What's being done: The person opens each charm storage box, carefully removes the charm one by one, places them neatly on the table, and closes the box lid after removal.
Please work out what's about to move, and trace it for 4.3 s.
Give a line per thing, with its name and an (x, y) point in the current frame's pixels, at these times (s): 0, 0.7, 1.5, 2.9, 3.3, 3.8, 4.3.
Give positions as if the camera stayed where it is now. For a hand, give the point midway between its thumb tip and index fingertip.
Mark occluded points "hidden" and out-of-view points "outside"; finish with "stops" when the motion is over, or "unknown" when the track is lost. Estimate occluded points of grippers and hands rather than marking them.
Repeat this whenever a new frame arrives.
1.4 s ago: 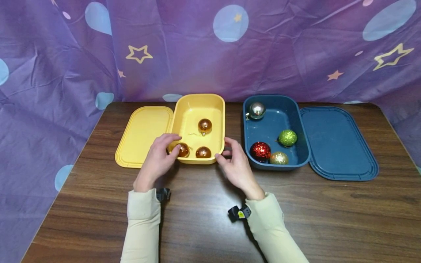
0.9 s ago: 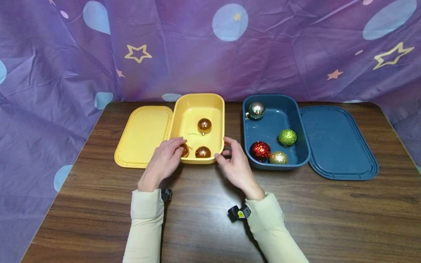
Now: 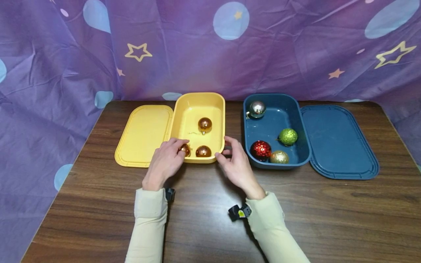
shiny copper bauble: (184, 150) (185, 149) (184, 141) (172, 131) (172, 131) (171, 149) (172, 168)
left hand: (193, 144) (194, 142) (194, 138) (182, 130) (181, 131) (180, 150) (178, 170)

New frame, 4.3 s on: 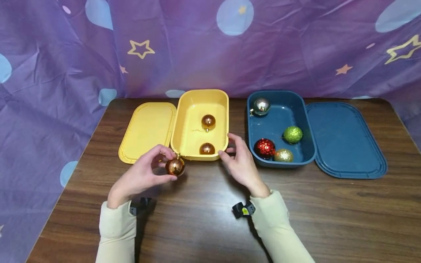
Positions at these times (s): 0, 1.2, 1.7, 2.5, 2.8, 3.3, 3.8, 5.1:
shiny copper bauble: (175, 167) (179, 173) stops
left hand: (181, 169) (186, 173) (186, 171) (188, 167) (188, 167) (185, 166) (178, 162) (202, 145)

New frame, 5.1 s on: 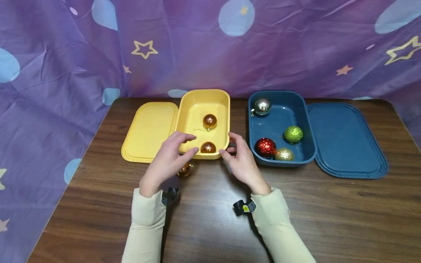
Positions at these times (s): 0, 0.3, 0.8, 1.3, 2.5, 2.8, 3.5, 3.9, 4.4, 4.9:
shiny copper bauble: (208, 148) (208, 148) (208, 148) (208, 148) (204, 136) (199, 127) (194, 123) (194, 123) (198, 125) (201, 134)
left hand: (203, 144) (209, 140) (214, 141) (217, 142) (211, 132) (207, 125) (203, 122) (203, 123) (205, 126) (207, 135)

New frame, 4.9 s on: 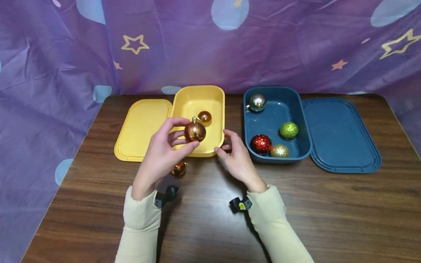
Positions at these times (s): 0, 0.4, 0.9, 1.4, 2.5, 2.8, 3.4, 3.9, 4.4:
shiny copper bauble: (195, 132) (190, 142) (191, 148) (194, 163) (201, 172) stops
left hand: (201, 133) (196, 144) (196, 151) (197, 164) (207, 172) (208, 172) (209, 171) stops

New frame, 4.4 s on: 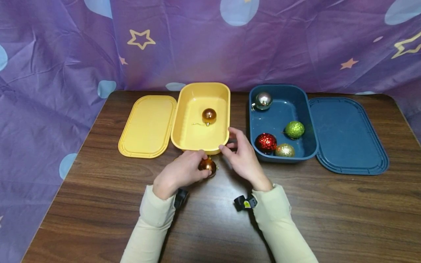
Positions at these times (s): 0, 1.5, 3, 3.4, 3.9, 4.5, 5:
left hand: (215, 167) (213, 167) (180, 130) stops
right hand: (231, 137) (230, 137) (229, 138) (228, 135) (221, 119) (214, 119) (212, 121)

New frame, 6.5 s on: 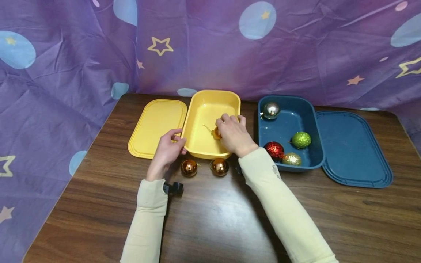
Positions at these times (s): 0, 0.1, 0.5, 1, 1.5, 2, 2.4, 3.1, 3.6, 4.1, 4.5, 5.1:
shiny copper bauble: (220, 132) (219, 130) (221, 124) (243, 141) (250, 174) (251, 171) (249, 175) (250, 178) (250, 177) stops
right hand: (225, 132) (225, 131) (227, 126) (252, 144) (258, 172) (258, 172) (257, 175) (257, 176) (257, 176) stops

